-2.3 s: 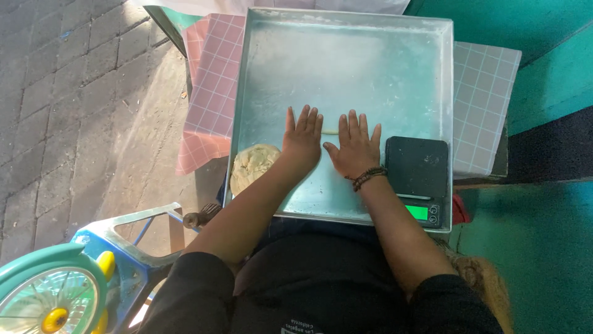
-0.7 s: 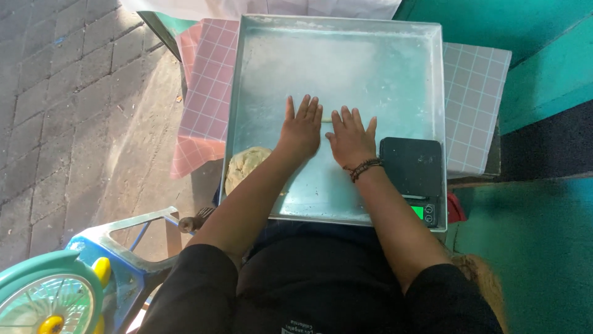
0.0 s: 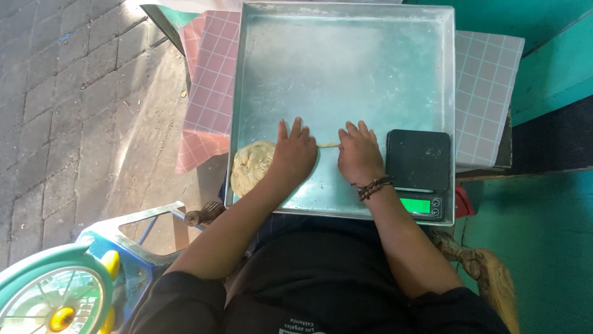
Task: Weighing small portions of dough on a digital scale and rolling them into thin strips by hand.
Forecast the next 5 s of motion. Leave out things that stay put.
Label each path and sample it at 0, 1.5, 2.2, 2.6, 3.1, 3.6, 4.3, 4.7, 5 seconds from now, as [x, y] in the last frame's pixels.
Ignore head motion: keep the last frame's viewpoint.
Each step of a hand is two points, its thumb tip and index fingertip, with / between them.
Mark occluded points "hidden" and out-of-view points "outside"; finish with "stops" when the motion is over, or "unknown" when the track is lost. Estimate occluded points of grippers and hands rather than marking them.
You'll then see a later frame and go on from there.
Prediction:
thin strip of dough: [328, 146] hidden [329, 127] [330, 127] hidden hidden [327, 123] [327, 120] [336, 124]
left hand: [304, 156]/[310, 143] [319, 156]/[321, 130] [313, 144]/[319, 119] [309, 136]/[317, 111] [319, 147]/[323, 121] [316, 145]/[320, 119] [311, 142]/[317, 117] [307, 140]/[314, 118] [320, 129]/[325, 116]
right hand: [340, 144]/[339, 131] [318, 152]/[331, 123] [320, 141]/[339, 110] [326, 133]/[347, 102] [319, 142]/[328, 116] [317, 143]/[329, 114] [321, 141]/[337, 112] [325, 140]/[343, 112] [341, 129]/[343, 127]

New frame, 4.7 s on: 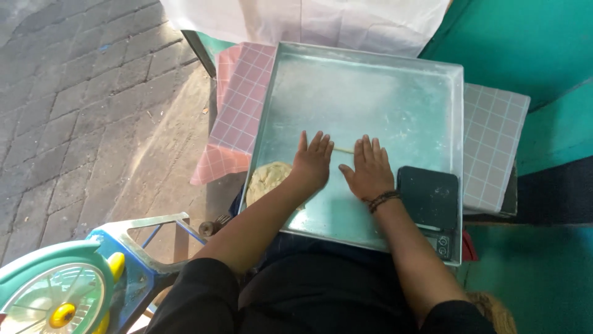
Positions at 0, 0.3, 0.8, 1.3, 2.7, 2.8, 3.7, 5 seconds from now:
thin strip of dough: [343, 150] [351, 154] [348, 175] hidden hidden hidden [338, 162] [349, 166]
left hand: [323, 166]/[331, 147] [336, 158]/[342, 146] [329, 175]/[334, 174] [334, 194]/[337, 172] [338, 183]/[336, 158] [339, 188]/[335, 159] [332, 179]/[331, 157] [331, 169]/[331, 165]
right hand: [339, 168]/[358, 144] [355, 160]/[356, 158] [355, 175]/[350, 175] [349, 187]/[343, 167] [335, 182]/[341, 154] [334, 188]/[340, 160] [330, 182]/[350, 157] [359, 167]/[360, 165]

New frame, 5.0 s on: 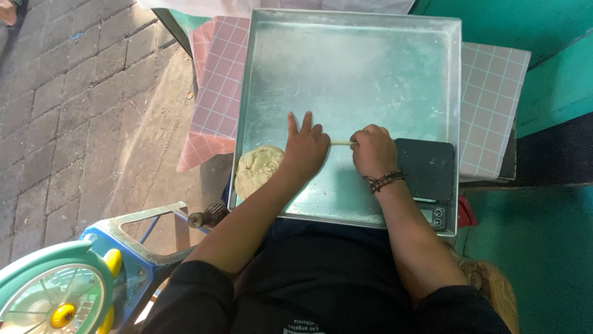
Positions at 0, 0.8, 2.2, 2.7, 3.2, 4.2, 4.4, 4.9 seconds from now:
thin strip of dough: [340, 143] hidden [333, 139] [331, 141] [329, 140] [324, 138] [326, 140] [328, 136]
left hand: [321, 148]/[321, 143] [330, 165]/[331, 138] [325, 156]/[324, 125] [314, 159]/[318, 132] [307, 153]/[313, 126] [319, 166]/[317, 137] [316, 165]/[317, 138] [306, 161]/[312, 132]
right hand: [351, 143]/[353, 140] [332, 168]/[338, 140] [326, 157]/[344, 131] [327, 156]/[344, 131] [330, 151]/[347, 126] [318, 162]/[329, 133] [318, 160]/[335, 132] [327, 158]/[341, 130]

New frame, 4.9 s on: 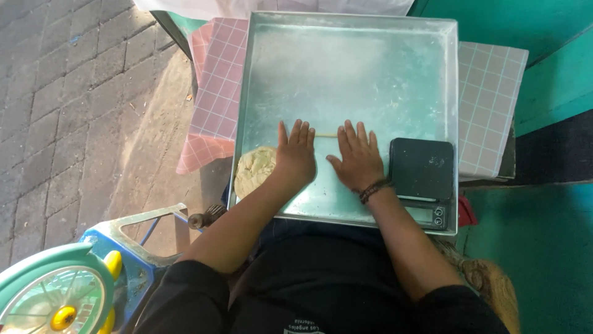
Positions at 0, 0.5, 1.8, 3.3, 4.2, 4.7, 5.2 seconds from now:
left hand: [305, 160]/[311, 132] [303, 146]/[308, 128] [323, 171]/[328, 145] [311, 153]/[319, 127] [303, 152]/[308, 125] [303, 139]/[304, 112] [323, 154]/[326, 123]
right hand: [326, 157]/[339, 129] [346, 140]/[351, 127] [326, 169]/[334, 141] [331, 146]/[351, 122] [334, 145]/[359, 121] [384, 109]/[397, 93] [326, 148]/[335, 123]

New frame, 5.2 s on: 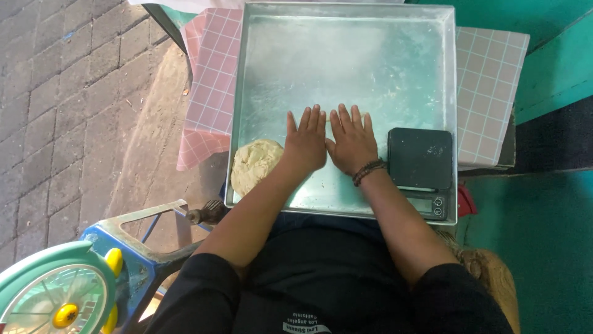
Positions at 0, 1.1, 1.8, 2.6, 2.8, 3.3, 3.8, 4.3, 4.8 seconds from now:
thin strip of dough: hidden [327, 121] [332, 132] [345, 152] [347, 151] [348, 154] [344, 161] [341, 162] [344, 156]
left hand: [320, 147]/[322, 115] [307, 133]/[313, 122] [326, 143]/[330, 134] [343, 167]/[342, 149] [342, 168]/[342, 151] [345, 168]/[345, 153] [344, 151]/[347, 157] [346, 157]/[344, 161] [347, 168]/[341, 153]
right hand: [324, 140]/[332, 115] [335, 122]/[338, 124] [339, 130]/[335, 115] [349, 151]/[348, 139] [355, 145]/[355, 135] [351, 148]/[352, 137] [345, 153]/[348, 142] [344, 158]/[347, 147] [348, 158]/[344, 149]

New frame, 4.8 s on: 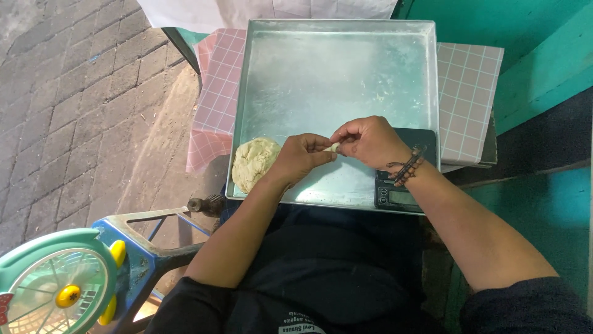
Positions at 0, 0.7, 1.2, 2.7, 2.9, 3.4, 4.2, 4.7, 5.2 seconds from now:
thin strip of dough: [334, 148] [330, 160] [329, 153] [326, 141] [324, 139] [331, 132] stops
left hand: [337, 157]/[332, 145] [335, 170]/[329, 160] [334, 159]/[327, 153] [330, 147]/[326, 139] [329, 144]/[326, 137] [327, 145]/[329, 129] [330, 149]/[324, 143] [330, 143]/[329, 137] [331, 146]/[329, 134]
right hand: [338, 149]/[334, 141] [336, 163]/[330, 158] [336, 154]/[333, 148] [333, 137]/[334, 130] [333, 133]/[332, 128] [335, 127]/[337, 120] [335, 127]/[338, 120] [339, 126]/[340, 120] [340, 125]/[341, 120]

